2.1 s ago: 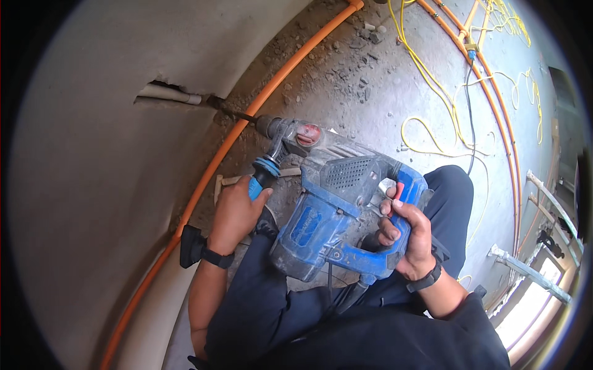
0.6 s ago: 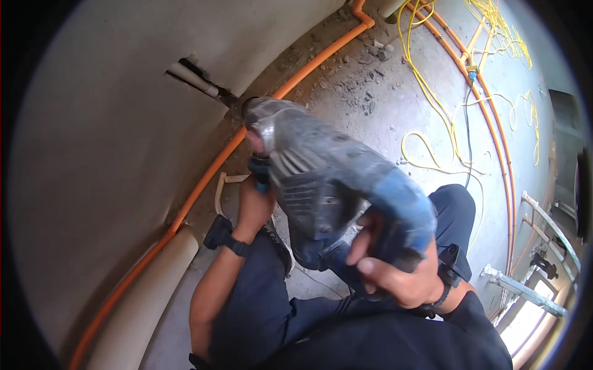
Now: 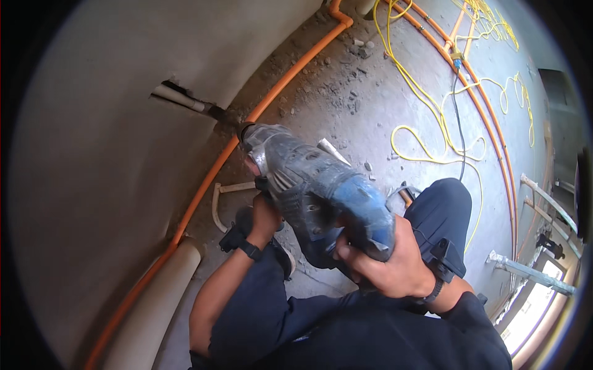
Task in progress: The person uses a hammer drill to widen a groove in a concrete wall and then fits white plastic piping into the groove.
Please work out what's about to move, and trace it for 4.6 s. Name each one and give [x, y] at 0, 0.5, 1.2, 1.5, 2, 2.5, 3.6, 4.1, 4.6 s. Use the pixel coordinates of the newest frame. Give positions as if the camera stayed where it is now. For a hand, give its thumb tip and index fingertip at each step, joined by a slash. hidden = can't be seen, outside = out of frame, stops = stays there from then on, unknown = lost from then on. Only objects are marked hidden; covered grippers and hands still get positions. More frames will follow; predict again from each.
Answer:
blue and grey hammer drill: [313, 190] [292, 175] [289, 168] [314, 206] [308, 199] [295, 195] [411, 180] [425, 145] [415, 127]
left hand: [277, 197]/[277, 193] [269, 183]/[266, 177] [281, 171]/[285, 170] [299, 193]/[298, 184] [307, 181]/[313, 182] [298, 180]/[302, 187] [349, 173]/[336, 178] [275, 169]/[269, 160] [203, 221]/[195, 217]
right hand: [342, 255]/[339, 230] [321, 239]/[317, 212] [309, 234]/[303, 201] [339, 287]/[331, 249] [321, 285]/[316, 231] [304, 267]/[302, 219] [460, 206]/[454, 184] [466, 138]/[457, 143] [449, 120]/[448, 127]

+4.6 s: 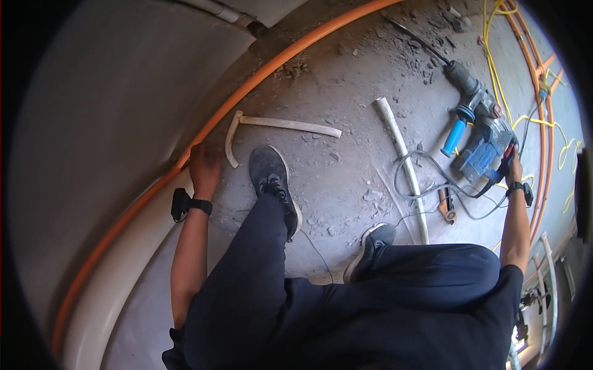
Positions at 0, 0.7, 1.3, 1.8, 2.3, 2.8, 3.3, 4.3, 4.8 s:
short curved white pipe: [229, 141] [230, 134] [285, 152] [272, 40] [268, 40] [329, 65] [295, 71] [299, 59] [297, 60]
left hand: [222, 147]/[214, 140] [235, 143]/[228, 139] [272, 152]/[268, 134] [247, 98]/[239, 90] [247, 100]/[240, 92] [244, 99]/[238, 89] [239, 95]/[234, 89] stops
right hand: [519, 143]/[513, 149] [315, 167]/[319, 155] [309, 161]/[315, 153] [289, 51]/[295, 42] [283, 46]/[279, 35] [342, 82]/[345, 72] [319, 83]/[315, 70] [312, 74]/[322, 73] [312, 72]/[322, 71]

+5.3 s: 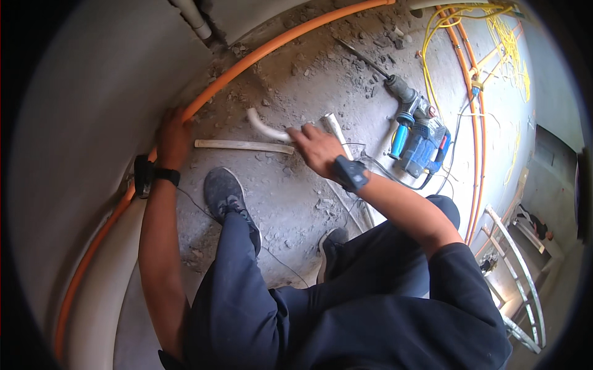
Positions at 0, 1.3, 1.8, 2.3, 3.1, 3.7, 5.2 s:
short curved white pipe: [270, 131] [313, 76] [296, 82] [305, 81] [369, 110] stops
long bent white pipe: hidden hidden hidden hidden [427, 262] [362, 257] [353, 100]
left hand: [188, 117]/[182, 109] [183, 118]/[179, 111] [184, 119]/[179, 112] [189, 121]/[181, 107] [173, 118]/[170, 109] [216, 134]/[206, 125] [215, 126]/[188, 90]
right hand: [302, 143]/[294, 128] [319, 102]/[316, 91] [305, 106]/[304, 99] [322, 99]/[322, 92] [466, 229]/[458, 221] [358, 249]/[350, 251] [446, 194]/[449, 187]

